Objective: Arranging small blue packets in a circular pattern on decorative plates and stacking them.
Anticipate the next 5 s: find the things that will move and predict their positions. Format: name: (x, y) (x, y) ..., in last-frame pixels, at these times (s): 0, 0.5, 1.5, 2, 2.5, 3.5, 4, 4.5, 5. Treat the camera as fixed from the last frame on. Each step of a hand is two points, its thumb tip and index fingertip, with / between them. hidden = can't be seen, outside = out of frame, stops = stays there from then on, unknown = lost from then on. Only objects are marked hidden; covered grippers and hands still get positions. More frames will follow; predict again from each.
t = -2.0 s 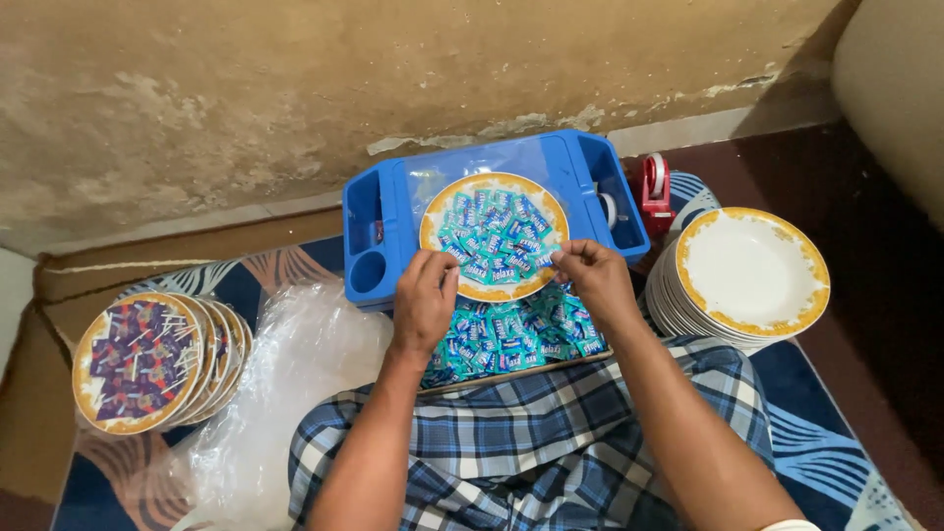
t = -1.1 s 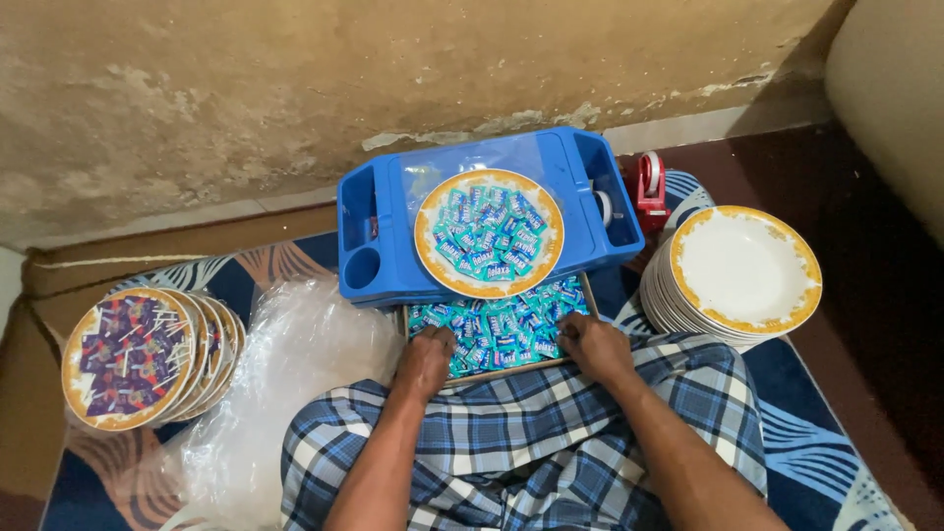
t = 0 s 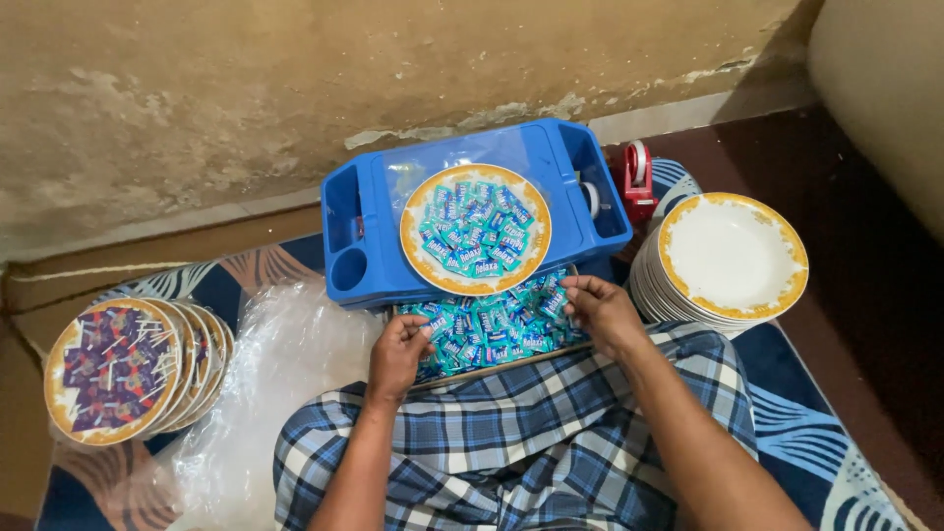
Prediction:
blue candy packet: (437, 324) (470, 261) hidden hidden hidden hidden hidden hidden hidden
blue candy packet: (556, 302) (539, 242) hidden hidden hidden hidden hidden hidden hidden
blue candy packet: hidden hidden hidden (443, 341) (438, 314) hidden hidden hidden hidden
blue candy packet: hidden hidden hidden (559, 313) (556, 286) (531, 243) (531, 243) (531, 243) hidden
blue candy packet: hidden hidden hidden hidden hidden hidden (445, 332) (446, 329) (460, 275)
blue candy packet: hidden hidden hidden hidden hidden hidden (552, 329) (552, 313) (521, 258)
left hand: (427, 330)/(427, 322) (469, 265)/(464, 258) (452, 361)/(445, 346) (436, 346)/(439, 347) (425, 310)/(427, 314) (466, 368)/(459, 343) (442, 336)/(449, 328) (438, 332)/(442, 326) (450, 277)/(453, 272)
right hand: (570, 292)/(563, 284) (552, 238)/(545, 236) (546, 334)/(546, 325) (567, 308)/(567, 308) (569, 281)/(570, 278) (553, 341)/(552, 320) (551, 343)/(549, 318) (564, 308)/(560, 309) (532, 263)/(530, 261)

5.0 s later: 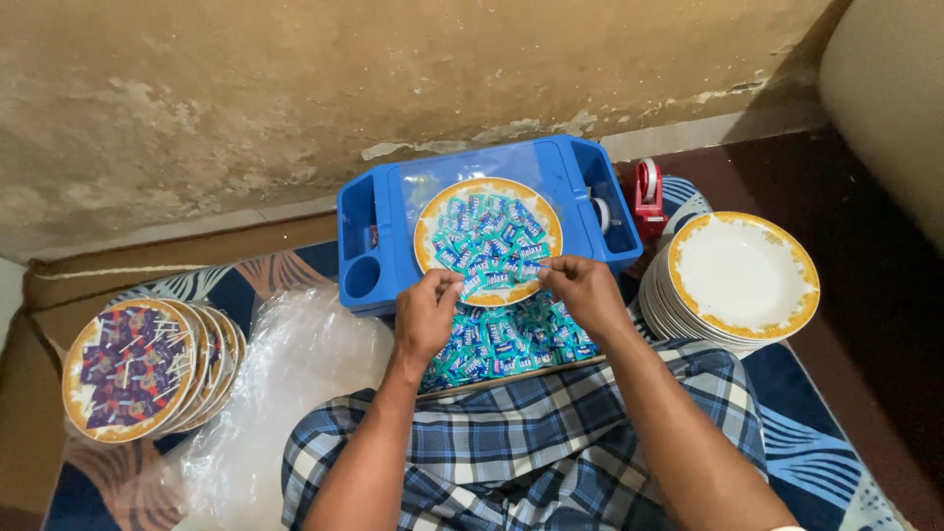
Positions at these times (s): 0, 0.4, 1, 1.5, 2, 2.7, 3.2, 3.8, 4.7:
blue candy packet: hidden hidden hidden (549, 344) (557, 320) hidden hidden hidden hidden
blue candy packet: hidden hidden hidden hidden hidden hidden hidden (452, 347) (449, 268)
blue candy packet: hidden hidden hidden hidden hidden hidden hidden (549, 317) (537, 255)
left hand: (459, 287)/(462, 281) (427, 292)/(426, 295) (469, 367)/(467, 361) (460, 344)/(461, 341) (450, 344)/(454, 341) (425, 279)/(423, 278) (459, 367)/(458, 359) (450, 348)/(450, 351) (438, 275)/(443, 265)
right hand: (540, 274)/(538, 272) (569, 293)/(569, 297) (558, 349)/(559, 343) (554, 345)/(553, 337) (567, 308)/(561, 309) (566, 271)/(563, 278) (551, 353)/(545, 338) (560, 312)/(552, 314) (549, 256)/(551, 251)

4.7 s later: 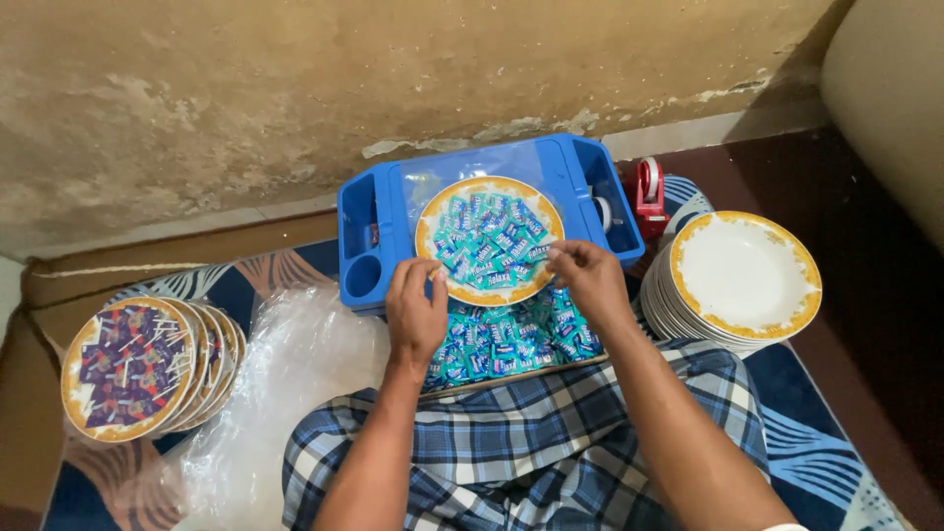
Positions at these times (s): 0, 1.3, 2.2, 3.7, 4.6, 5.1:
blue candy packet: hidden (460, 346) (464, 268) hidden hidden hidden
blue candy packet: hidden (550, 318) (534, 257) hidden hidden hidden
left hand: (438, 275)/(442, 265) (459, 345)/(452, 341) (465, 272)/(462, 262) (468, 268)/(467, 248) (470, 372)/(456, 356) (467, 357)/(465, 357)
right hand: (550, 255)/(553, 250) (558, 320)/(558, 321) (528, 276)/(530, 243) (490, 292)/(502, 253) (566, 337)/(567, 319) (555, 336)/(552, 336)

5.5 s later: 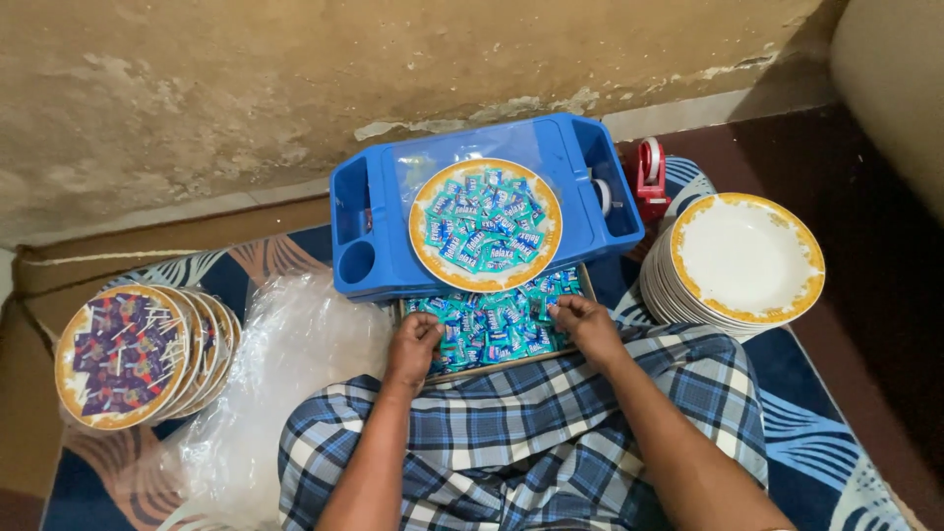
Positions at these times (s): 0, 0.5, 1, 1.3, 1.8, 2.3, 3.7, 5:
blue candy packet: (447, 330) (448, 260) hidden hidden hidden hidden hidden hidden
blue candy packet: (540, 308) (518, 254) hidden hidden hidden hidden hidden hidden
blue candy packet: hidden hidden hidden hidden (443, 328) (433, 312) hidden hidden
blue candy packet: hidden hidden hidden hidden hidden hidden (454, 336) (433, 239)
blue candy packet: hidden hidden hidden hidden hidden hidden (548, 318) (526, 235)
left hand: (440, 327)/(436, 321) (445, 264)/(445, 264) (454, 347)/(442, 333) (450, 357)/(449, 360) (441, 322)/(436, 321) (426, 315)/(423, 317) (457, 345)/(451, 341) (433, 249)/(421, 240)
right hand: (553, 309)/(550, 307) (528, 261)/(526, 250) (559, 317)/(558, 300) (556, 333)/(551, 316) (566, 302)/(564, 296) (554, 295)/(552, 285) (553, 322)/(548, 317) (536, 245)/(535, 233)

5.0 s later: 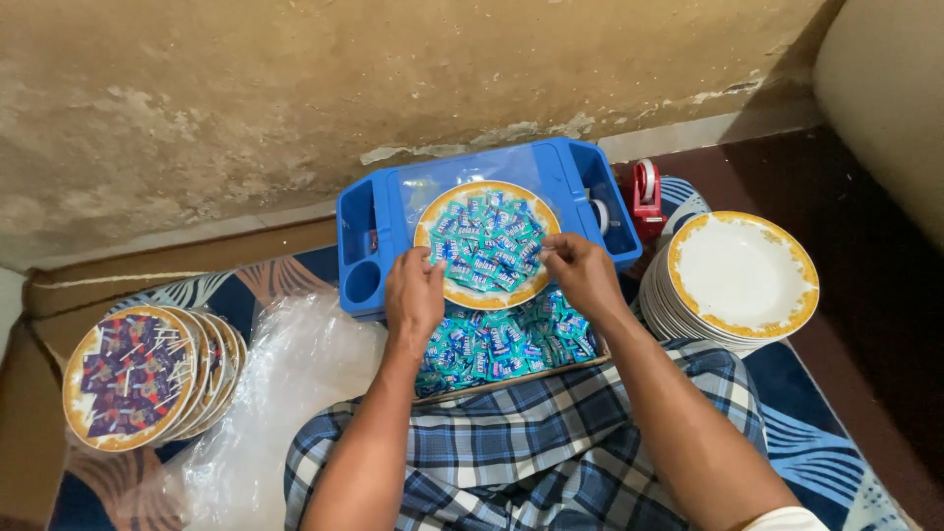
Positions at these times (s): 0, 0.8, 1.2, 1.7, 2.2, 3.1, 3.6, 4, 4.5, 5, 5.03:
blue candy packet: hidden hidden (450, 346) (450, 313) (464, 280) hidden hidden hidden hidden hidden hidden
blue candy packet: hidden hidden (558, 329) (553, 288) (530, 270) hidden hidden hidden hidden hidden hidden
blue candy packet: hidden hidden hidden hidden hidden hidden (455, 352) (450, 349) (460, 274) hidden hidden
blue candy packet: hidden hidden hidden hidden hidden (539, 339) (550, 321) (547, 313) (525, 266) hidden hidden
left hand: (442, 263)/(431, 255) (464, 368)/(464, 366) (445, 346)/(449, 349) (437, 307)/(439, 312) (467, 287)/(458, 294) (461, 377)/(458, 363) (452, 358)/(449, 359) (446, 351)/(438, 354) (455, 291)/(454, 283) (482, 294)/(475, 267) (482, 290)/(475, 265)
right hand: (542, 260)/(541, 249) (552, 345)/(546, 342) (567, 323)/(564, 319) (566, 281)/(567, 278) (536, 275)/(541, 270) (547, 348)/(545, 344) (557, 332)/(560, 327) (555, 325)/(557, 317) (532, 279)/(532, 259) (495, 296)/(501, 270) (496, 292)/(501, 267)

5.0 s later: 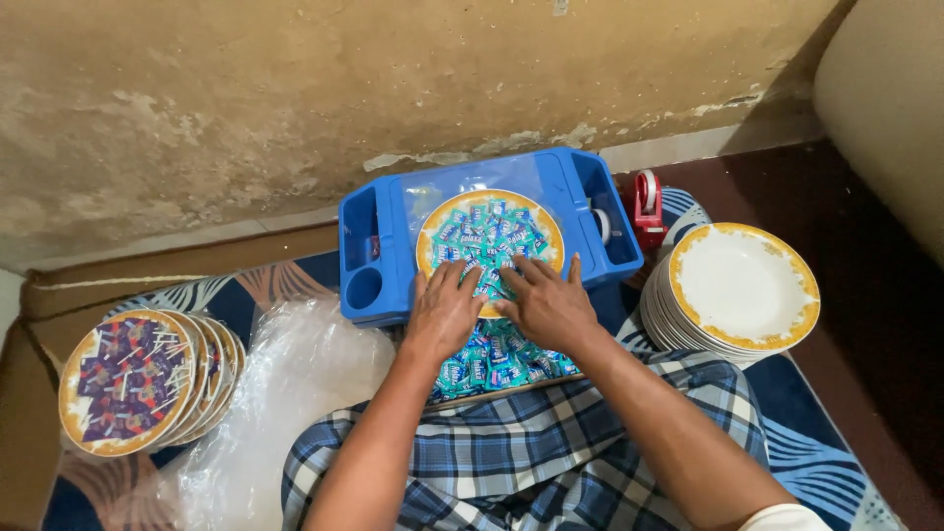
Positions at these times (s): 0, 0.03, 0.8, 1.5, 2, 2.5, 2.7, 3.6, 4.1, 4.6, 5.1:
blue candy packet: hidden hidden hidden hidden (548, 322) (549, 310) (550, 299) hidden hidden hidden hidden
blue candy packet: hidden hidden hidden hidden hidden hidden hidden hidden (454, 346) (453, 328) (463, 269)
blue candy packet: hidden hidden hidden hidden hidden hidden hidden hidden (550, 327) (551, 303) (533, 273)
left hand: (484, 298)/(477, 271) (484, 294)/(477, 268) (474, 379)/(461, 361) (443, 353)/(448, 350) (463, 374)/(456, 350) (451, 352)/(450, 352) (441, 328)/(443, 334) (482, 384)/(474, 360) (451, 351)/(460, 342) (457, 333)/(447, 332) (477, 285)/(454, 279)
right hand: (498, 300)/(504, 274) (499, 296)/(504, 271) (567, 359)/(564, 344) (556, 374)/(553, 362) (558, 317)/(549, 312) (557, 310)/(558, 303) (557, 293)/(561, 287) (547, 360)/(542, 339) (557, 324)/(553, 323) (565, 298)/(564, 296) (540, 283)/(542, 267)

